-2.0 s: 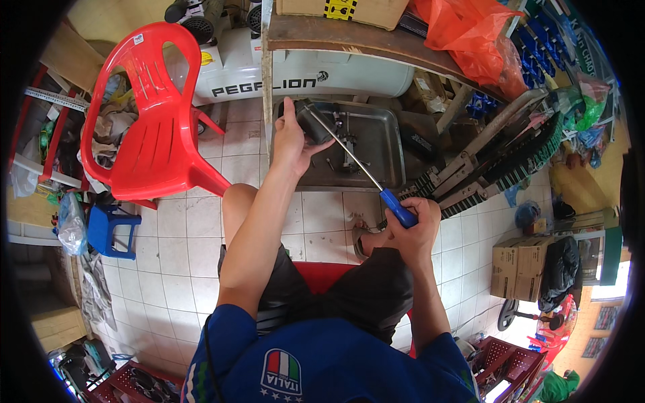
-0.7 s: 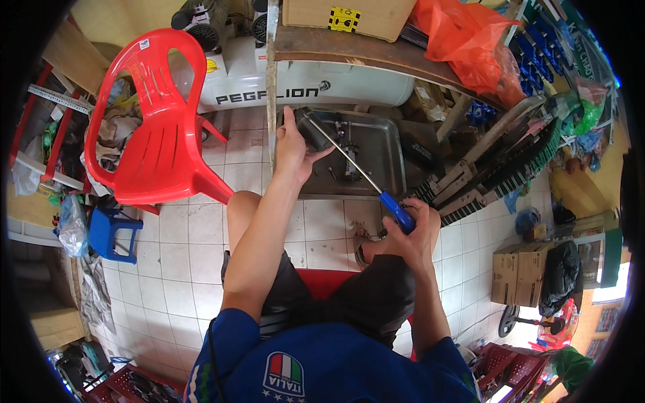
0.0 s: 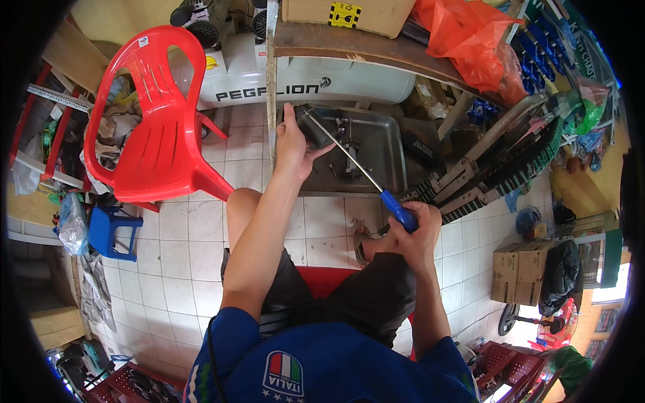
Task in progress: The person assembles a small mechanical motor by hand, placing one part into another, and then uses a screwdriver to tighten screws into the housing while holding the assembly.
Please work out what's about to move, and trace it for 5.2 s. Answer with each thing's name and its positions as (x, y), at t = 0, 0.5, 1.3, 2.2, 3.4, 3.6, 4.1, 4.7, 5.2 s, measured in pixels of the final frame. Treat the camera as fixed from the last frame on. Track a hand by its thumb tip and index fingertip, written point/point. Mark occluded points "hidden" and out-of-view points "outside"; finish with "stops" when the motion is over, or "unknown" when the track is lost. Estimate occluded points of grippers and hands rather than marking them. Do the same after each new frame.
right hand: (394, 214)/(403, 204) (396, 217)/(405, 209) (397, 216)/(407, 202) (403, 212)/(407, 205) (411, 216)/(411, 208) (413, 217)/(410, 211) (415, 219)/(407, 211) (410, 217)/(404, 217) (415, 222)/(408, 212)

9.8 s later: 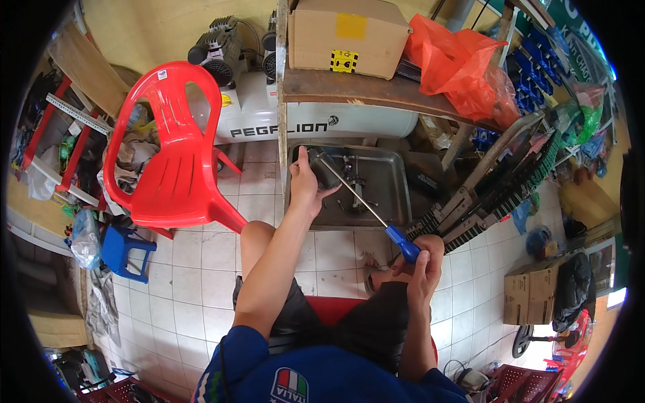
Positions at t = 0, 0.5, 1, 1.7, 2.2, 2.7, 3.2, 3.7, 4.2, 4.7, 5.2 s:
dark cylindrical motor housing: (324, 168) (322, 168) (323, 168) (324, 169) (319, 168) (321, 167) (325, 166) (327, 165) (323, 165) (319, 163) (312, 158)
blue-handled screwdriver: (376, 216) (376, 214) (374, 216) (375, 217) (369, 217) (368, 218) (368, 224) (370, 225) (387, 223) (394, 194) (392, 199)
left hand: (302, 147)/(312, 157) (301, 147)/(312, 157) (301, 147)/(312, 157) (301, 148)/(312, 155) (298, 148)/(310, 154) (301, 147)/(310, 155) (304, 146)/(312, 151) (308, 146)/(316, 151) (301, 145)/(312, 152) (295, 141)/(310, 149) (286, 143)/(307, 146)
right hand: (422, 252)/(420, 237) (416, 254)/(419, 239) (415, 252)/(413, 242) (412, 254)/(414, 239) (399, 260)/(412, 241) (390, 262)/(402, 242) (388, 266)/(396, 251) (395, 265)/(395, 252) (423, 255)/(405, 256) (402, 216)/(407, 219) (397, 223)/(405, 218)

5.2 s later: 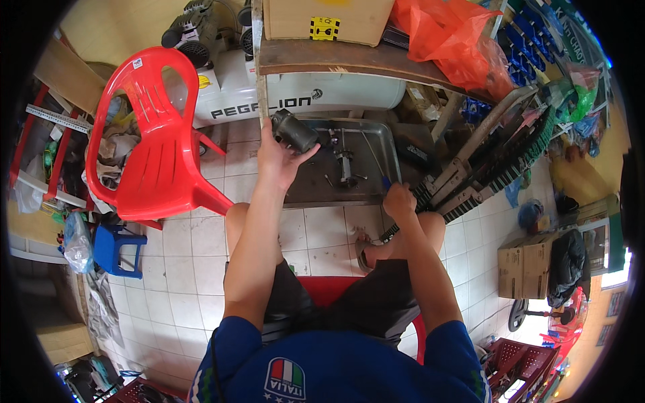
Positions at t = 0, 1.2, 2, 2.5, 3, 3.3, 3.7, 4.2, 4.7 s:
dark cylindrical motor housing: (294, 132) (282, 127) (304, 129) (322, 130) (316, 133) (313, 131) (318, 132) (324, 133) (325, 135)
small metal screw: (329, 180) hidden (328, 123) (328, 111) (327, 115) (331, 116) (326, 117) hidden hidden
left hand: (266, 119)/(290, 120) (249, 113)/(276, 115) (270, 113)/(307, 113) (298, 117)/(325, 120) (290, 117)/(324, 123) (288, 120)/(318, 122) (294, 116)/(321, 119) (303, 118)/(327, 120) (305, 119)/(330, 121)
right hand: (387, 196)/(395, 190) (314, 185)/(317, 181) (335, 131)/(337, 123) (333, 120)/(335, 112) stops

